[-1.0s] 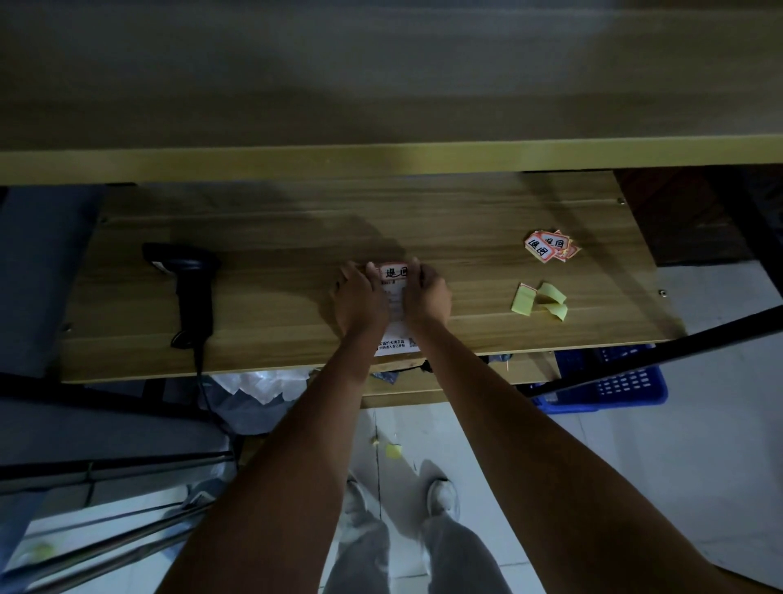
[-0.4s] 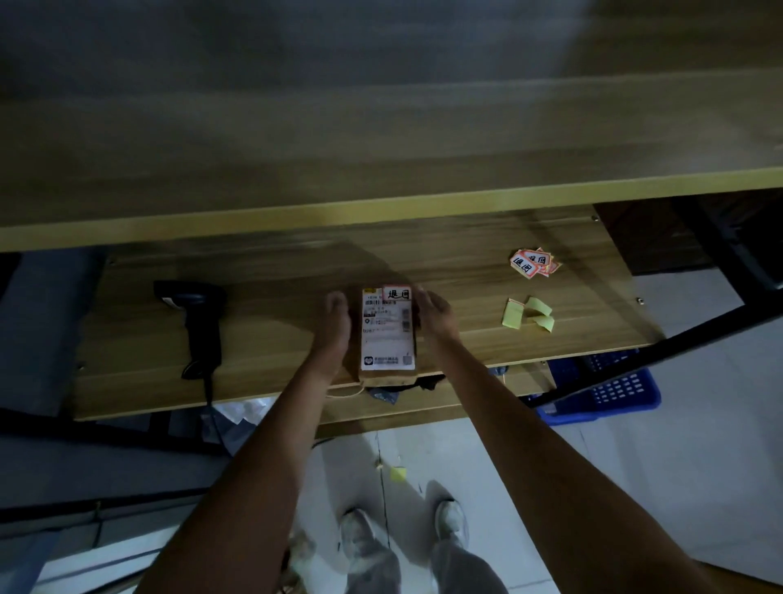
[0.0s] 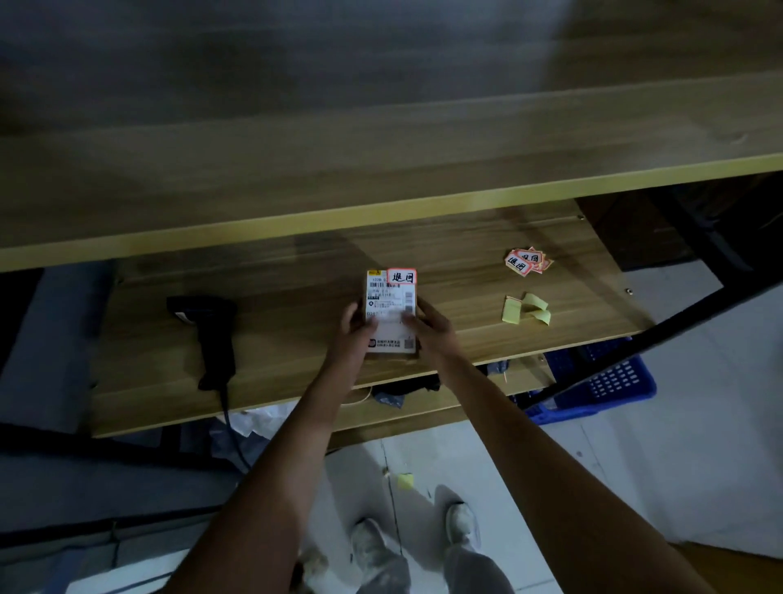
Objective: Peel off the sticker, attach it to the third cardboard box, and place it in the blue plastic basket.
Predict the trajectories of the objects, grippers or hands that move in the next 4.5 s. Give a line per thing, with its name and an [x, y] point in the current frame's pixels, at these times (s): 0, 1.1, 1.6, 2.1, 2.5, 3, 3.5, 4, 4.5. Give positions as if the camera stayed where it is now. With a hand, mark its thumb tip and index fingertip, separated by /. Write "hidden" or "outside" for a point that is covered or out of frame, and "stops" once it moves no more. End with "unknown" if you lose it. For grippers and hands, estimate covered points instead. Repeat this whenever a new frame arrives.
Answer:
small cardboard box with white shipping label and red sticker: [390, 312] [654, 377] outside [772, 343] [713, 289] [660, 306] [588, 347] [561, 357] [563, 371]
left hand: [379, 318]/[359, 305] [657, 387]/[647, 377] outside [769, 337]/[747, 333] [709, 287]/[698, 289] [659, 306]/[648, 306] [586, 347]/[578, 348] [559, 358]/[554, 360] [558, 372]/[556, 369]
right hand: [403, 314]/[401, 302] [699, 402]/[693, 381] outside outside [751, 292]/[741, 286] [686, 309]/[678, 305] [604, 349]/[597, 341] [571, 357]/[569, 354] [573, 367]/[571, 367]

